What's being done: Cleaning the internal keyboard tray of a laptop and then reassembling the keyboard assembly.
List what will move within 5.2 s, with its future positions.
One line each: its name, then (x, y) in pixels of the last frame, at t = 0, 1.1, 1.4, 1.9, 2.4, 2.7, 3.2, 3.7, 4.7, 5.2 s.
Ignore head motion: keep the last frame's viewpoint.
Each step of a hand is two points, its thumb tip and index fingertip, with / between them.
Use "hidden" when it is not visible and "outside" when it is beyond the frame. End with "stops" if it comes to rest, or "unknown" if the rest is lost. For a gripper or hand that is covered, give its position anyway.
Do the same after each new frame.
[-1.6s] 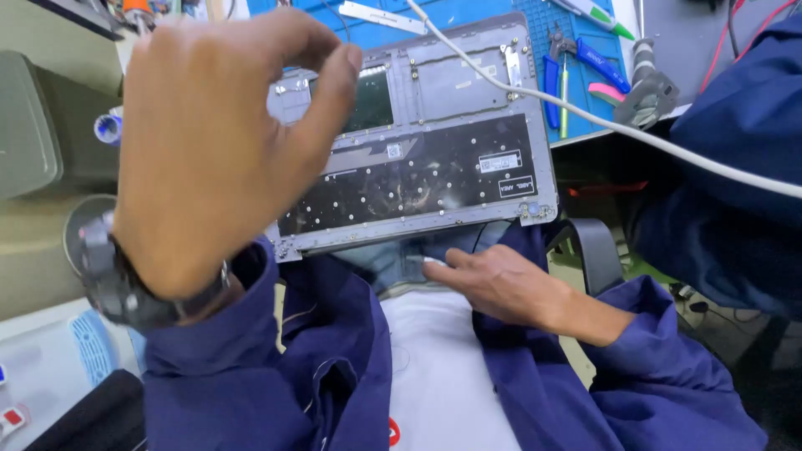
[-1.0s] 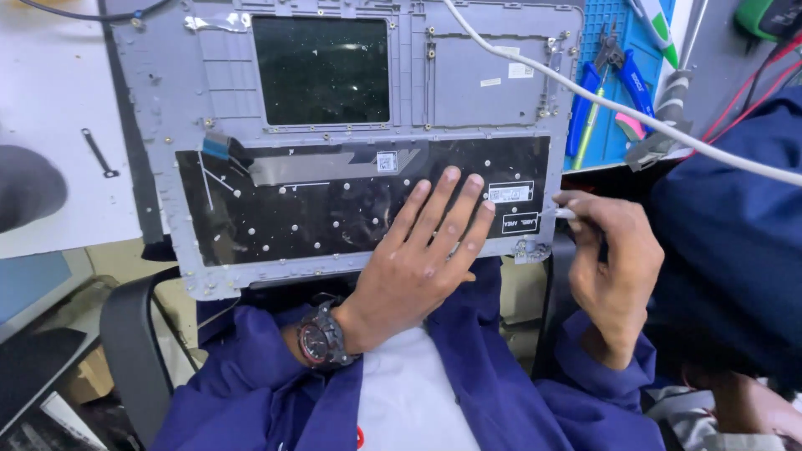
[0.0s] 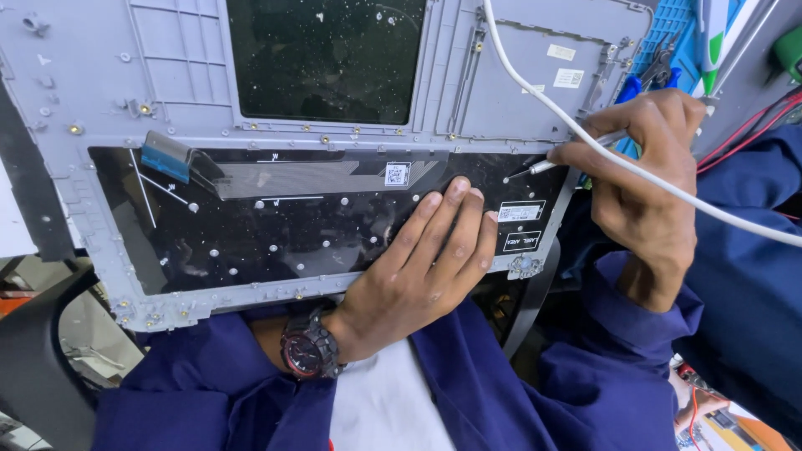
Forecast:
silver craft knife: (581, 150) (578, 159) (574, 158) (592, 165) (577, 159) (611, 179) (593, 195) (581, 176) stops
left hand: (479, 234)/(491, 213) (473, 235)/(484, 215) (465, 230)/(483, 218) (481, 241)/(475, 221) (483, 243)/(477, 215) (475, 235)/(474, 210) (462, 220)/(488, 207) (473, 235)/(483, 207) (471, 239)/(483, 213) (476, 237)/(479, 216)
right hand: (599, 139)/(551, 155) (600, 146)/(565, 153) (593, 147)/(555, 152) (608, 145)/(577, 158) (593, 142)/(553, 156) (610, 167)/(596, 168) (578, 189)/(574, 186) (572, 169)/(565, 167) (566, 171)/(563, 173) (569, 167)/(569, 168)

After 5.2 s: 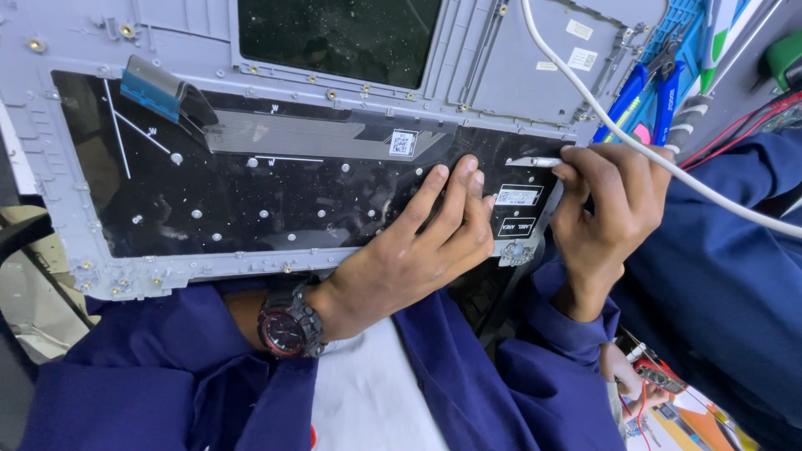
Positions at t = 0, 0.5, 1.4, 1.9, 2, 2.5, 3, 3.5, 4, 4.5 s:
silver craft knife: (576, 164) (574, 186) (589, 173) (579, 164) (594, 165) (594, 192) (569, 173) (594, 182) (571, 179) (566, 175)
right hand: (571, 155)/(568, 158) (566, 183)/(564, 178) (580, 163)/(585, 166) (566, 152)/(570, 159) (592, 157)/(584, 160) (577, 188)/(584, 180) (560, 165)/(559, 164) (585, 168)/(584, 172) (564, 161)/(561, 171) (555, 164)/(556, 166)

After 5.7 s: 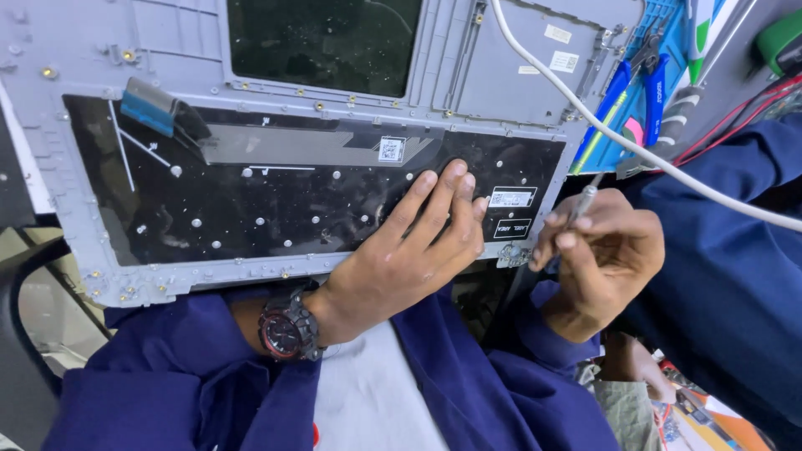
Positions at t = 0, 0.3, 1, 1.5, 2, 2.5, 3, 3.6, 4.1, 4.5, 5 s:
silver craft knife: (575, 215) (643, 226) (572, 220) (570, 218) (570, 219) (566, 221) (566, 227) (568, 222) (577, 217) (567, 217) (567, 214)
left hand: (469, 221)/(479, 201) (470, 220)/(488, 199) (474, 213)/(492, 192) stops
right hand: (568, 230)/(584, 222) (638, 242)/(631, 215) (544, 198)/(541, 198) (541, 199)/(539, 196) (542, 199)/(538, 194) (541, 200)/(532, 193) (541, 204)/(533, 203) (546, 201)/(540, 200) (554, 203)/(578, 192) (539, 197)/(547, 198) (537, 199)/(549, 199)

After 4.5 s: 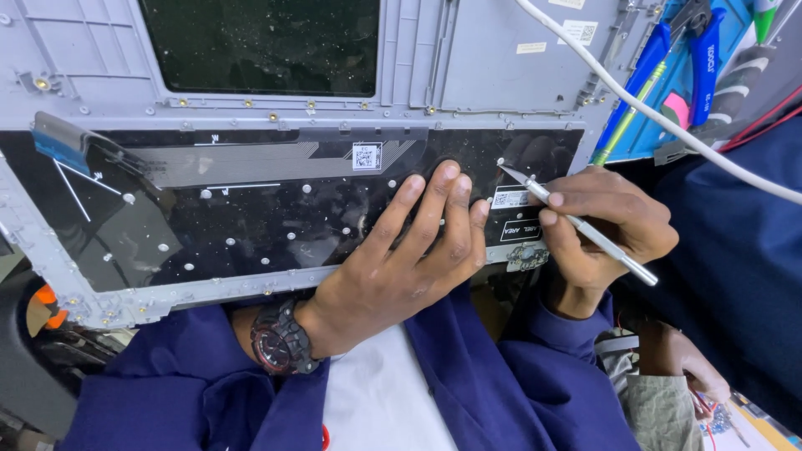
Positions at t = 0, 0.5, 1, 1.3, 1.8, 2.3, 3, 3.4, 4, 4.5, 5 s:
silver craft knife: (578, 224) (579, 219) (580, 227) (577, 221) (547, 285) (502, 261) (500, 261) (503, 263) (530, 254) (605, 255) (650, 242)
left hand: (467, 225)/(483, 201) (467, 224)/(482, 201) (468, 226)/(484, 202) (467, 223)/(485, 202) (466, 230)/(482, 202) (473, 241)/(476, 212) (471, 233)/(475, 218) (473, 224)/(473, 217) stops
right hand: (544, 201)/(555, 201) (544, 202)/(558, 200) (553, 210)/(563, 209) (547, 203)/(558, 203) (526, 255)/(527, 249) (497, 230)/(498, 231) (497, 235)/(496, 237) (497, 240)/(496, 243) (526, 230)/(528, 235) (582, 242)/(585, 233) (596, 278)/(633, 251)

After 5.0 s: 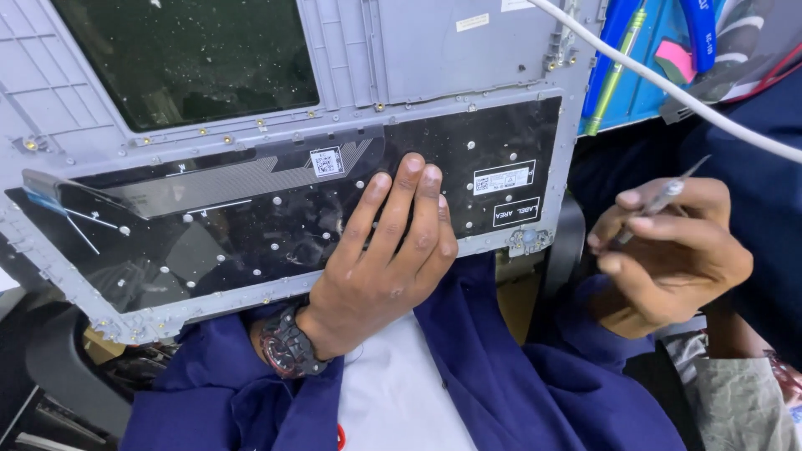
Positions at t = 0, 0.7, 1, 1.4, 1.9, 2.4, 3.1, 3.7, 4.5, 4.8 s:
silver craft knife: (655, 204) (583, 169) (587, 167) (584, 168) (594, 165) (600, 205) (588, 162) (584, 166) (588, 171) (599, 166)
left hand: (444, 206)/(443, 204) (443, 212)/(443, 192) (442, 214)/(441, 193) (439, 211)/(440, 182) (442, 209)/(442, 189) (443, 211)/(440, 182) (439, 222)/(436, 181) (442, 217)/(438, 215) (445, 222)/(444, 204) (442, 217)/(438, 215)
right hand: (599, 252)/(636, 217) (588, 156)/(575, 155) (602, 151)/(580, 156) (593, 154)/(574, 160) (602, 150)/(588, 157) (604, 191)/(584, 193) (586, 155)/(568, 157) (578, 153)/(578, 160) (588, 163)/(572, 167) (586, 156)/(598, 168)

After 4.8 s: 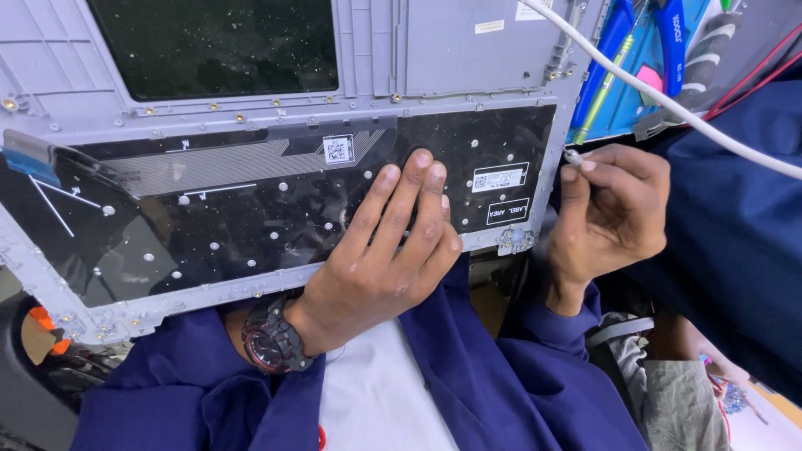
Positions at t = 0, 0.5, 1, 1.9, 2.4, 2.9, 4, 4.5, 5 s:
silver craft knife: (588, 167) (578, 183) (577, 198) (569, 205) (595, 207) (561, 204) (573, 198) (610, 209) (572, 199)
left hand: (446, 208)/(440, 206) (450, 220)/(442, 200) (452, 202)/(447, 192) (450, 209)/(447, 181) (449, 209)/(445, 173) (449, 213)/(443, 180) (449, 199)/(445, 189) stops
right hand: (576, 157)/(587, 169) (585, 172)/(562, 180) (586, 190)/(561, 198) (576, 200)/(557, 208) (588, 200)/(584, 205) (552, 199)/(551, 203) (573, 187)/(556, 199) (608, 202)/(614, 207) (567, 188)/(553, 199)

